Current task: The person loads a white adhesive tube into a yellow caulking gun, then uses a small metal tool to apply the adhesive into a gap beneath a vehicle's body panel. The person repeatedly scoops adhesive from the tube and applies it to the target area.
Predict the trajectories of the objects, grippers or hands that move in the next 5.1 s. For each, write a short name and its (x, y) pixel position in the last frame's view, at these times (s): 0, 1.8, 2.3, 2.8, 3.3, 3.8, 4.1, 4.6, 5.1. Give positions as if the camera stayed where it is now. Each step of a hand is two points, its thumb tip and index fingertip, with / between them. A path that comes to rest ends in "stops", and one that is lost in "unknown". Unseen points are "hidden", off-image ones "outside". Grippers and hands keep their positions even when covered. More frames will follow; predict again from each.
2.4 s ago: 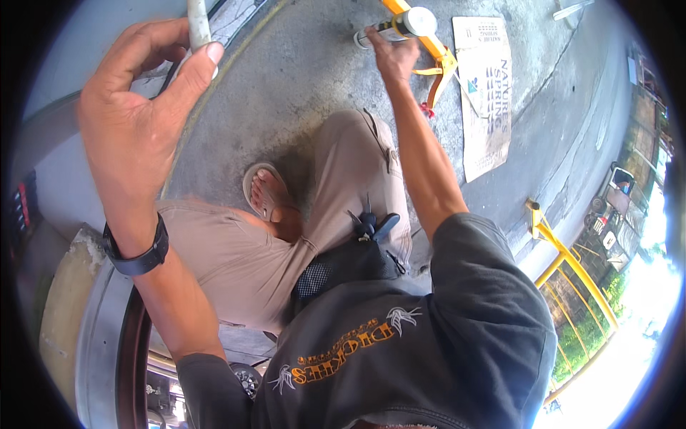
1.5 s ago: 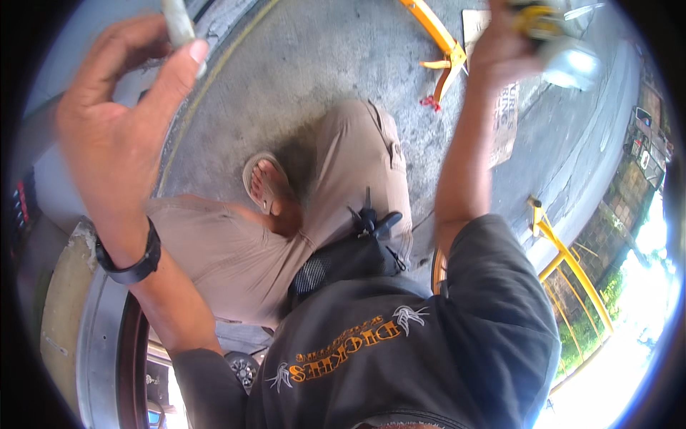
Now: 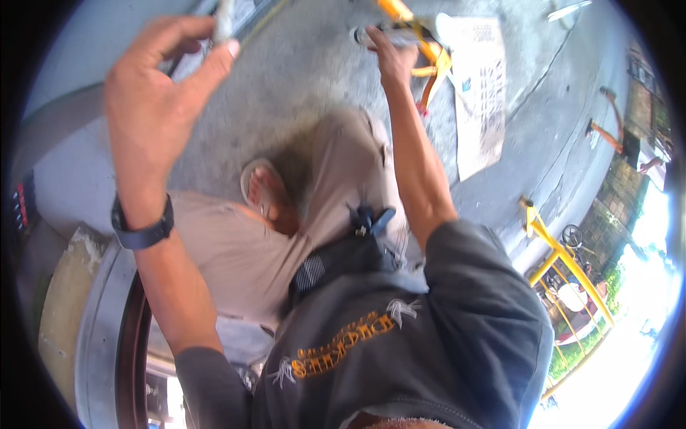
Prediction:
sealant tube with black and yellow label: (399, 34) (526, 49) (401, 40) (384, 44) (396, 49) (481, 41) (386, 56) (386, 50) (411, 40)
white tapered plastic nozzle: (225, 19) (257, 3) (223, 18) (231, 16) (243, 12) (214, 27) (231, 22) (222, 26) (229, 25)
left hand: (234, 60)/(215, 45) (258, 37)/(236, 25) (233, 53)/(216, 38) (245, 54)/(227, 39) (255, 52)/(239, 34) (227, 59)/(212, 44) (239, 50)/(223, 33) (230, 54)/(217, 36) (235, 49)/(223, 30)
right hand: (371, 35)/(382, 33) (509, 29)/(546, 3) (368, 43)/(385, 39) (358, 49)/(370, 50) (376, 49)/(393, 47) (434, 19)/(452, 14) (361, 56)/(375, 53) (357, 57)/(373, 48) (378, 39)/(399, 30)

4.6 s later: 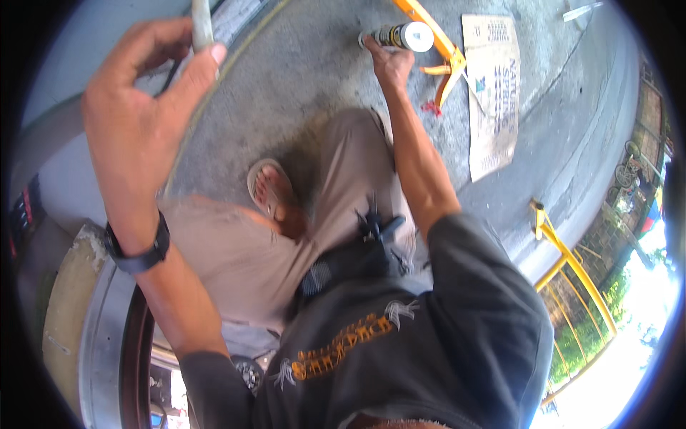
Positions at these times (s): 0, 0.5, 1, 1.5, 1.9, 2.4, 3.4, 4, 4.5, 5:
sealant tube with black and yellow label: (394, 38) (421, 27) (534, 24) (491, 11) (388, 25) (438, 27) (476, 30) (383, 24) (394, 37) (506, 43)
white tapered plastic nozzle: (202, 24) (207, 23) (195, 37) (206, 32) (212, 19) (257, 9) (221, 21) (183, 37) (208, 26) (198, 36)
left hand: (212, 54)/(197, 35) (215, 48)/(202, 28) (209, 64)/(194, 47) (215, 59)/(202, 43) (226, 53)/(206, 38) (256, 40)/(236, 29) (235, 38)/(230, 37) (208, 60)/(192, 46) (230, 49)/(214, 35) (217, 50)/(203, 45)
right hand: (363, 44)/(380, 35) (385, 26)/(408, 17) outside (412, 2)/outside (358, 41)/(371, 37) (486, 32)/(422, 0) (466, 24)/outside (352, 36)/(366, 29) (367, 41)/(382, 36) (409, 25)/(433, 9)

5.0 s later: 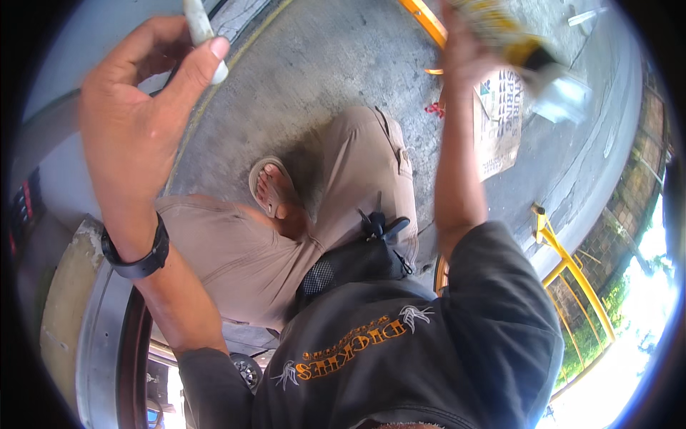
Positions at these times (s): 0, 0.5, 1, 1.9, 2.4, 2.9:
sealant tube with black and yellow label: (512, 45) (386, 33) (583, 41) (399, 35) (403, 40) (403, 24)
white tapered plastic nozzle: (202, 30) (198, 32) (179, 38) (228, 25) (230, 20) (254, 8)
left hand: (221, 44)/(206, 39) (221, 46)/(205, 41) (204, 53)/(189, 45) (239, 41)/(225, 30) (247, 46)/(232, 34) (260, 25)/(250, 27)
right hand: (416, 25)/(440, 9) (365, 38)/(390, 28) outside (367, 39)/(388, 31) (371, 44)/(388, 36) (455, 9)/outside

